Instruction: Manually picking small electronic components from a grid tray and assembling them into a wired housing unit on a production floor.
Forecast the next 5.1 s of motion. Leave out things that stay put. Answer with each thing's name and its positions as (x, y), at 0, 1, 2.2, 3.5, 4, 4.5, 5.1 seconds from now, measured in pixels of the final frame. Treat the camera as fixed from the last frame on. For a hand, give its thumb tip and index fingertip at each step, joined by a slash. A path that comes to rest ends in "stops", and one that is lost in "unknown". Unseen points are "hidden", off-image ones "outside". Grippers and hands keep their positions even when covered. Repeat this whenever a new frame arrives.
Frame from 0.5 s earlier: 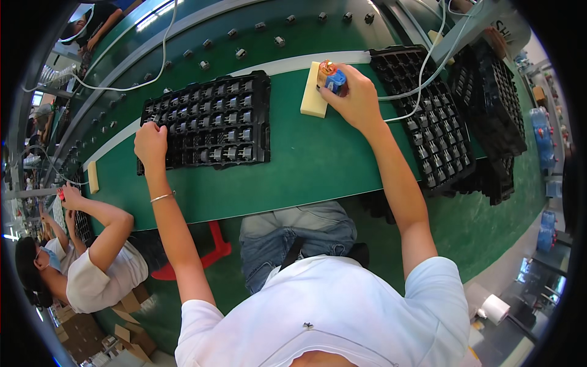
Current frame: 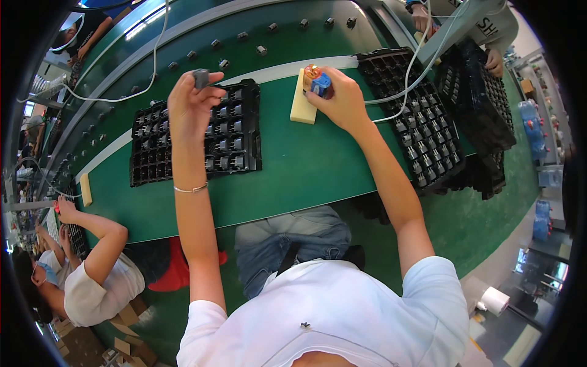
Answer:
blue and orange wired housing unit: (318, 82) (289, 46) (323, 83) (312, 50) (298, 39) (292, 80) (331, 81)
small gray plug component: (200, 79) (247, 87) hidden hidden hidden (257, 60) (257, 60)
small gray plug component: hidden hidden hidden (239, 85) (244, 85) (270, 95) hidden
left hand: (188, 77)/(204, 72) (255, 82)/(256, 76) (200, 161)/(185, 170) (243, 85)/(243, 86) (252, 86)/(247, 79) (273, 95)/(266, 96) (229, 145)/(206, 154)
right hand: (311, 94)/(318, 72) (278, 52)/(284, 47) (311, 95)/(319, 75) (297, 65)/(307, 51) (288, 47)/(295, 40) (284, 82)/(282, 80) (323, 84)/(322, 71)

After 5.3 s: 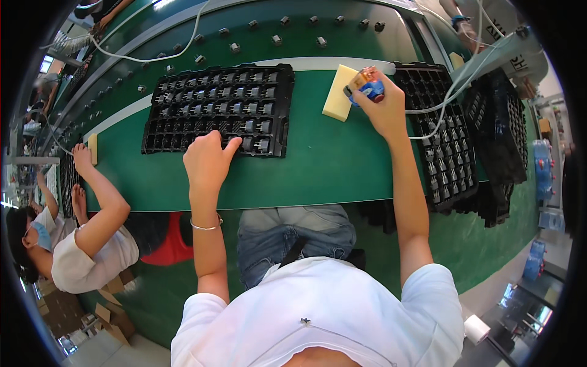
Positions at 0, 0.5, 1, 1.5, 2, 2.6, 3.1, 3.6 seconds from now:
blue and orange wired housing unit: (367, 87) (359, 84) (368, 77) (358, 78) (353, 79) (354, 75) (353, 75) (348, 69)
small gray plug component: hidden (239, 109) (297, 75) (299, 83) (299, 83) hidden hidden hidden
left hand: (238, 140)/(216, 149) (245, 111)/(235, 107) (296, 67)/(296, 68) (297, 73)/(300, 78) (297, 74)/(302, 78) (363, 89)/(343, 66) (362, 89)/(344, 66) (357, 81)/(341, 64)
right hand: (355, 93)/(365, 76) (349, 96)/(358, 77) (356, 84)/(368, 73) (347, 88)/(361, 79) (345, 92)/(358, 84) (344, 92)/(358, 89) (346, 91)/(355, 83) (340, 86)/(355, 87)

